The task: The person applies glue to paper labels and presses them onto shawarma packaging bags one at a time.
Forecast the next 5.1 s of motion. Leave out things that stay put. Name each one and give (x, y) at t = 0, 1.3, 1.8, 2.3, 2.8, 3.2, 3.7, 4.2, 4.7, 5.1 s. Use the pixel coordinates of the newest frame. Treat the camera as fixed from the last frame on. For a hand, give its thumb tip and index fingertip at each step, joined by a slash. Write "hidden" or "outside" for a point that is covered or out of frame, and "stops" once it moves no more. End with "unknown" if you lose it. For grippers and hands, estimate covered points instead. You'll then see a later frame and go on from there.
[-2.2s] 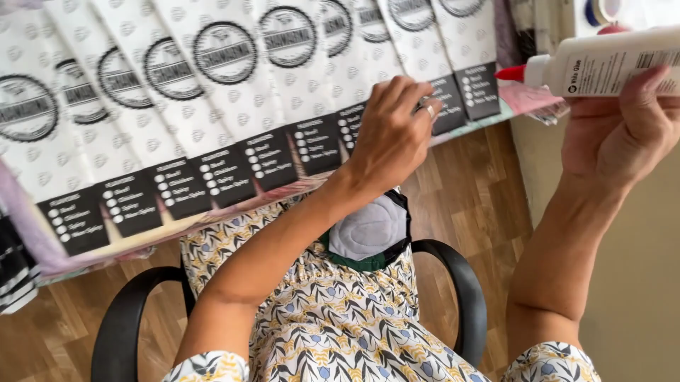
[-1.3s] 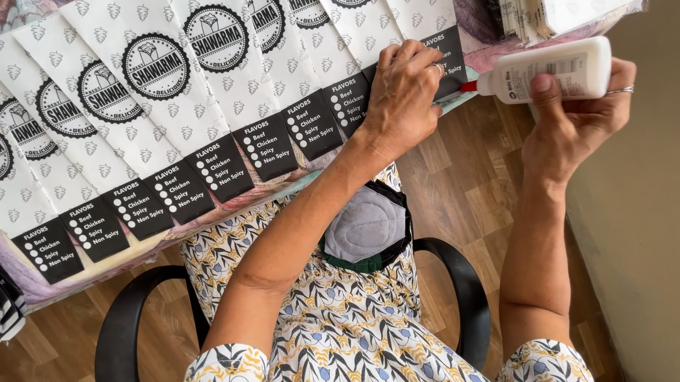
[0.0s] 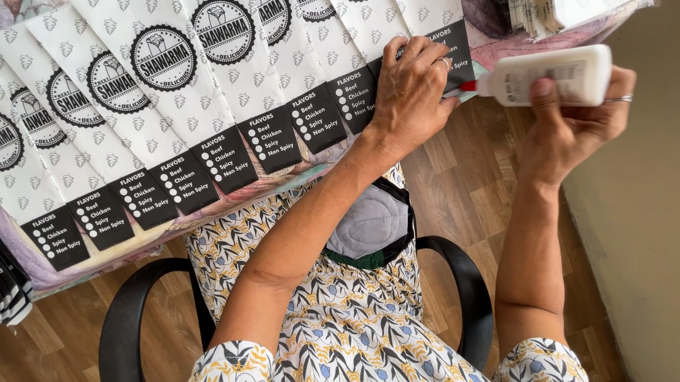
white glue bottle with red nozzle: (546, 77) (557, 79) (534, 89) (478, 97) (484, 97) (486, 96) (483, 98) (525, 92) (428, 110) (453, 104)
left hand: (459, 102)/(444, 70) (427, 73)/(444, 70) (411, 107)/(404, 92) (395, 119)/(405, 89) (419, 119)/(403, 89) (397, 96)/(406, 89) (396, 90)/(406, 89) (380, 89)/(387, 80) (369, 133)/(364, 109) (383, 134)/(360, 113)
right hand: (538, 82)/(579, 84) (551, 84)/(594, 90) (537, 96)/(572, 102) (471, 105)/(509, 95) (480, 104)/(517, 98) (482, 105)/(520, 100) (479, 106)/(517, 100) (530, 95)/(567, 100) (427, 119)/(460, 111) (449, 112)/(492, 109)

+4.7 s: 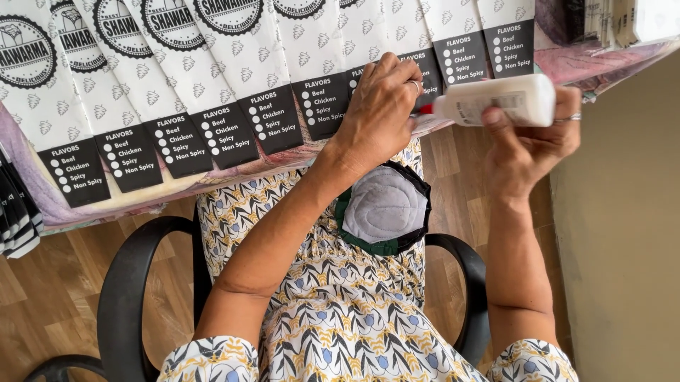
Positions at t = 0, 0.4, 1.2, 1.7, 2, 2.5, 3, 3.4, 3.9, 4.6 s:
white glue bottle with red nozzle: (495, 102) (522, 100) (524, 101) (543, 101) (495, 105) (430, 109) (452, 109) (476, 103) (492, 100) (367, 119)
left hand: (415, 119)/(416, 94) (429, 123)/(412, 97) (404, 92)/(418, 95) (406, 93)/(422, 81) (382, 116)/(372, 109) (369, 129)/(371, 109) (370, 108)/(375, 111) (367, 107)/(376, 104) (371, 105)/(379, 92) (317, 140)/(329, 119)
right hand: (492, 111)/(529, 107) (519, 106)/(559, 110) (522, 106)/(563, 110) (544, 104)/(581, 114) (498, 109)/(535, 108) (426, 122)/(463, 110) (450, 118)/(490, 114) (475, 107)/(515, 119) (494, 102)/(532, 108) (361, 132)/(399, 113)

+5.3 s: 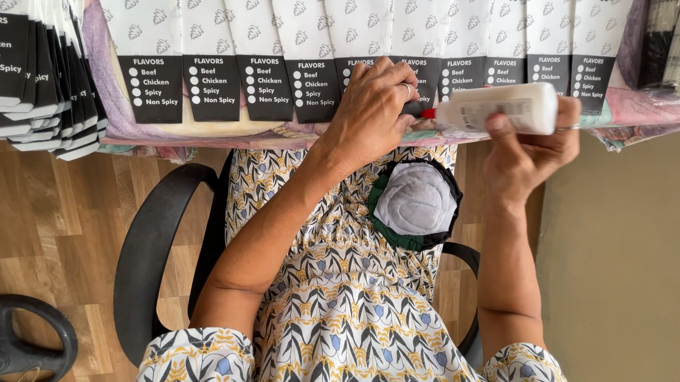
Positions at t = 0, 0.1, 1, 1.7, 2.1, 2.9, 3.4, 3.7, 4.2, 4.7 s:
white glue bottle with red nozzle: (496, 110) (511, 112) (468, 108) (442, 109) (442, 110) (440, 114) (452, 115) (420, 111) (413, 105) (368, 106)
left hand: (412, 122)/(413, 101) (411, 118)/(410, 102) (401, 112)/(410, 99) (362, 128)/(368, 98) (349, 125)/(367, 101) (361, 119)/(365, 102) (350, 108)/(367, 101) (358, 117)/(364, 101) (320, 120)/(315, 106) (311, 132)/(314, 103)
right hand: (495, 117)/(532, 117) (512, 118)/(546, 123) (465, 115)/(500, 116) (439, 116)/(474, 116) (440, 119)/(474, 119) (436, 121)/(475, 124) (450, 121)/(487, 126) (422, 121)/(449, 127) (417, 115)/(456, 99) (370, 119)/(402, 107)

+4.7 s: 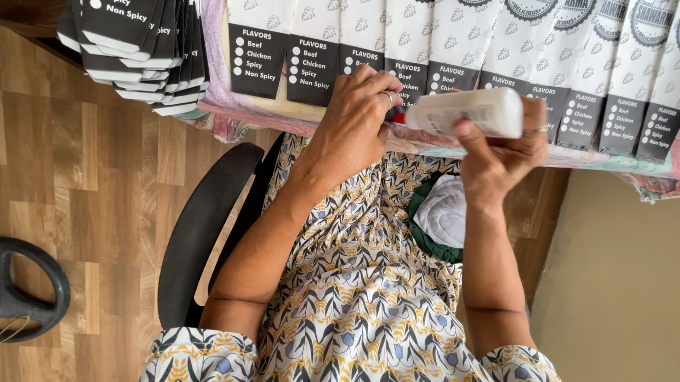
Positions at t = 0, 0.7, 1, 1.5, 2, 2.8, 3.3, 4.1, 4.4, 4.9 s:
white glue bottle with red nozzle: (464, 114) (494, 120) (476, 121) (489, 121) (497, 123) (517, 117) (405, 95) (442, 98) (427, 103) (442, 107)
left hand: (386, 129)/(397, 102) (399, 124)/(399, 103) (391, 115)/(397, 105) (385, 110)/(399, 100) (383, 109)/(396, 100) (361, 93)/(366, 81) (347, 119)/(356, 93) (354, 110)/(357, 97) (354, 107)/(358, 97) (336, 101)/(357, 100)
right hand: (463, 126)/(501, 120) (491, 129)/(528, 139) (471, 132)/(509, 133) (490, 130)/(535, 118) (496, 130)/(527, 147) (524, 126)/(572, 113) (405, 105)/(435, 93) (442, 110)/(477, 100) (422, 115)/(463, 110) (438, 117)/(480, 112)

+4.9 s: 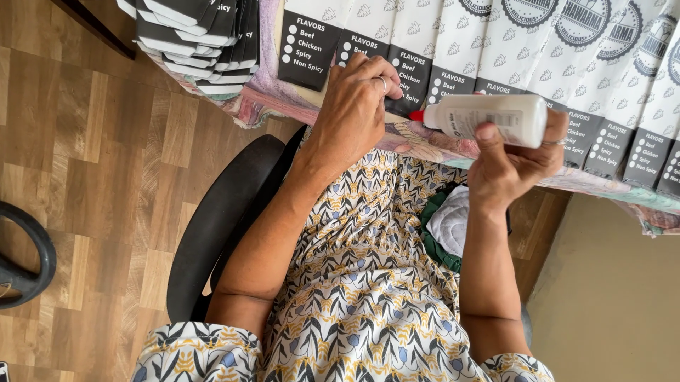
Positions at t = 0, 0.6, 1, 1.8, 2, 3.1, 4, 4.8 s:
white glue bottle with red nozzle: (486, 118) (496, 119) (440, 85) (420, 85) (404, 79) (442, 95) (429, 70) (377, 63)
left hand: (375, 100)/(396, 102) (372, 99)/(398, 92) (343, 98)/(340, 78) (341, 106)/(341, 79) (344, 107)/(342, 80) (340, 90)/(344, 80) (307, 68)/(297, 65) (281, 97)/(292, 64)
right hand: (482, 128)/(523, 127) (496, 127)/(535, 129) (437, 96)/(477, 96) (420, 94)/(453, 88) (402, 92)/(433, 81) (440, 102)/(477, 113) (431, 78)/(467, 81) (376, 75)/(413, 65)

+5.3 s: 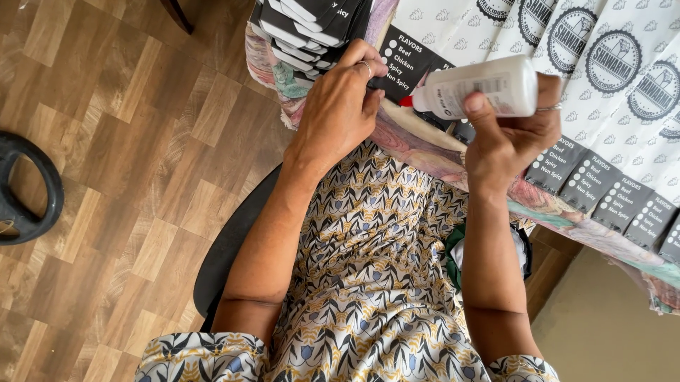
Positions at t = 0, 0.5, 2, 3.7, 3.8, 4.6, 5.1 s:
white glue bottle with red nozzle: (475, 90) (448, 84) (460, 87) hidden hidden hidden hidden
left hand: (380, 93)/(383, 74) (367, 84)/(382, 74) (363, 91)/(383, 71) (590, 206)/(604, 202) (609, 223)/(619, 221) (675, 271)/outside (679, 275)/(678, 271)
right hand: (472, 99)/(508, 99) (440, 91)/(477, 87) (456, 95)/(490, 92) unknown

